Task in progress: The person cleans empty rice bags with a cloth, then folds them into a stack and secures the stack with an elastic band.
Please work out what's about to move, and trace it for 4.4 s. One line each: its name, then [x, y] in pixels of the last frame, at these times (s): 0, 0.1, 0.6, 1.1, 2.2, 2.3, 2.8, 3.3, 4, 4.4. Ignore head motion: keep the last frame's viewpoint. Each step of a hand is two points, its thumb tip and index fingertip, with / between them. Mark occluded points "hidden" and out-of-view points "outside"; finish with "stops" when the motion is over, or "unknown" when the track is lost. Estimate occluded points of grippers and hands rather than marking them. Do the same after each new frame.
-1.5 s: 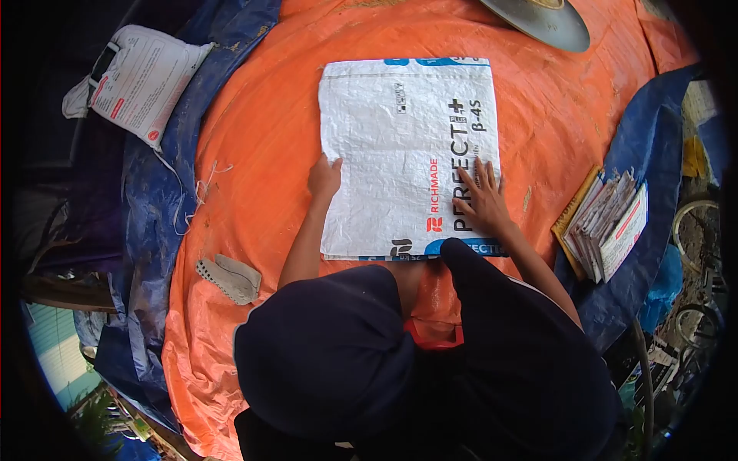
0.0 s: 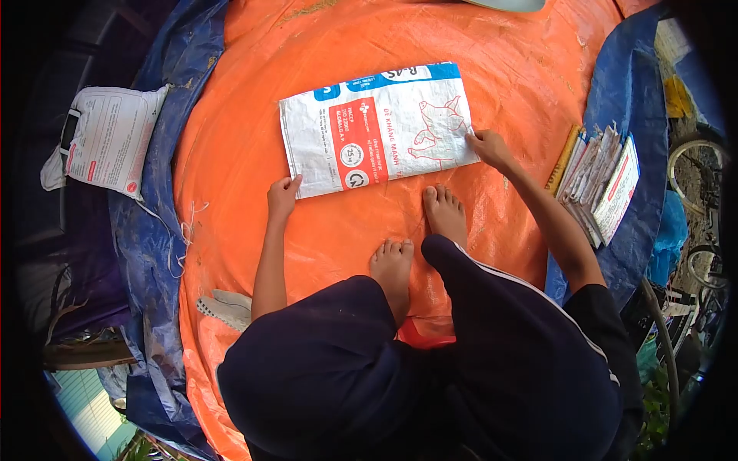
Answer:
white rice bag with blue edge and red pig print: [378, 129] [377, 129] [375, 126] [377, 126] [363, 136] [362, 137] [367, 133] [657, 159] hidden hidden
left hand: [299, 175]/[290, 193] [300, 174]/[290, 193] [301, 169]/[288, 167] [388, 150]/[379, 122] [334, 145]/[330, 150] [333, 147]/[331, 151] [343, 147]/[320, 148] [419, 187]/[424, 170] [331, 316]/[332, 303] [310, 386]/[306, 387]
right hand: [466, 135]/[474, 145] [467, 133]/[476, 136] [454, 108]/[468, 112] [465, 137]/[460, 139] [354, 207]/[333, 187] [361, 201]/[340, 166] [362, 185]/[346, 161] [651, 236]/[679, 226] [602, 197]/[616, 176] [570, 131]/[578, 100]

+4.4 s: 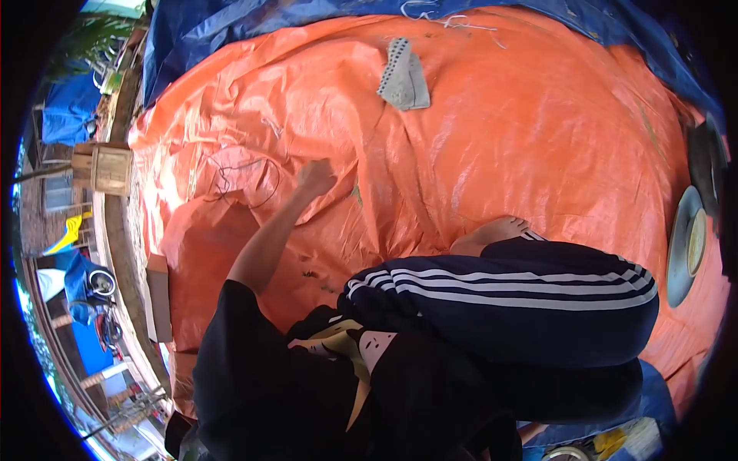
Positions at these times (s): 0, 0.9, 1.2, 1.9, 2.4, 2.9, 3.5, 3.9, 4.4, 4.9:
white rice bag with blue edge and red pig print: hidden [573, 402] [573, 402] [573, 402] [565, 401] [562, 388] [551, 390] [612, 364] [646, 227] [646, 197]
stack of folded rice bags: [572, 377] [572, 377] [572, 377] [572, 377] [572, 380] [570, 373] [564, 376] [634, 350] [641, 222] [639, 201]
black elastic band: [259, 173] [659, 195] [653, 237] [612, 190] [629, 199] stops
left hand: [338, 180]/[331, 176] [674, 206]/[654, 189] [692, 306]/[687, 297] [598, 166]/[593, 162] [626, 303]/[626, 298] [580, 364]/[577, 354] [572, 366]/[588, 353] [637, 327]/[657, 307] [621, 199]/[616, 197] [591, 222]/[610, 216]

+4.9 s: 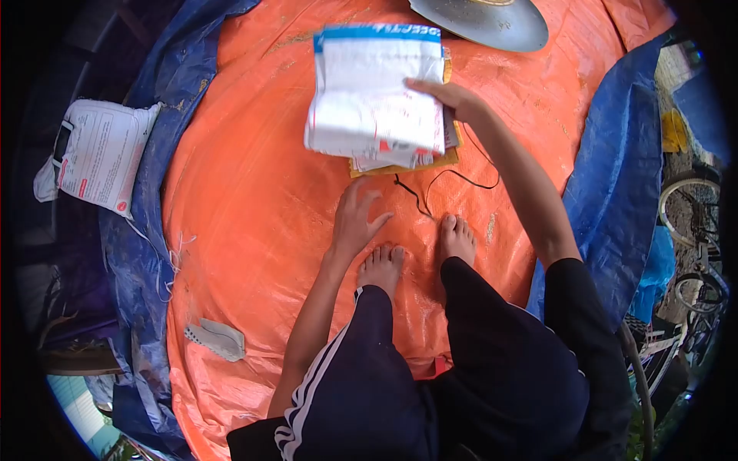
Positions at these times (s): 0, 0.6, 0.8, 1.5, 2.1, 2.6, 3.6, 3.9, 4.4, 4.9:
white rice bag with blue edge and red pig print: [378, 92] [424, 87] [426, 114] [391, 150] [374, 168] stops
stack of folded rice bags: [384, 104] [410, 103] [408, 125] [379, 151] [367, 168] stops
black elastic band: [444, 172] [369, 192] [334, 183] [393, 136] [339, 111] [392, 146] [354, 170] [349, 163] [390, 164] [394, 160]
left hand: [384, 214]/[381, 186] [356, 212]/[349, 218] [251, 173]/[276, 193] [394, 120]/[382, 129] [343, 109]/[340, 133] [404, 136]/[361, 124] [363, 181]/[361, 170] [316, 132]/[332, 112] [280, 181]/[291, 170] [314, 168]/[268, 155]
right hand: [406, 84]/[410, 95] [442, 84]/[435, 100] [438, 101]/[428, 111] [480, 138]/[485, 140] [401, 96]/[411, 83] [363, 160]/[350, 150] [381, 180]/[371, 172] [369, 185]/[369, 144] [468, 124]/[489, 138] [450, 139]/[459, 123]

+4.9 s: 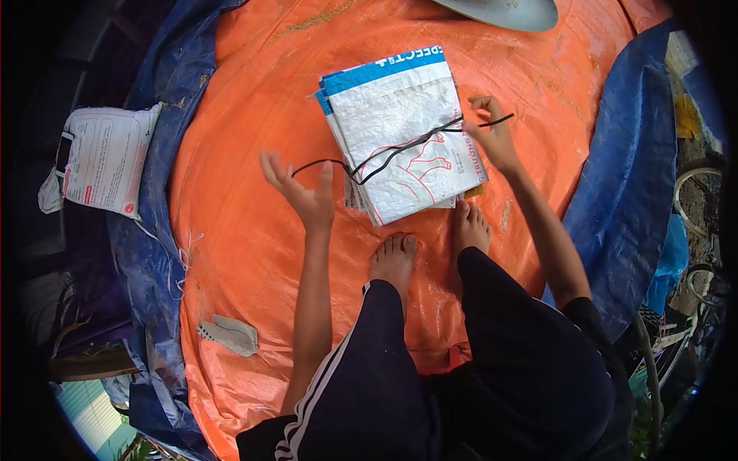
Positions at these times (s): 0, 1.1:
white rice bag with blue edge and red pig print: [404, 134] [614, 238]
stack of folded rice bags: [399, 138] [611, 236]
black elastic band: [404, 146] [607, 239]
left hand: [319, 159]/[269, 149] [596, 212]/[584, 192]
right hand: [461, 123]/[471, 106] [616, 259]/[613, 252]

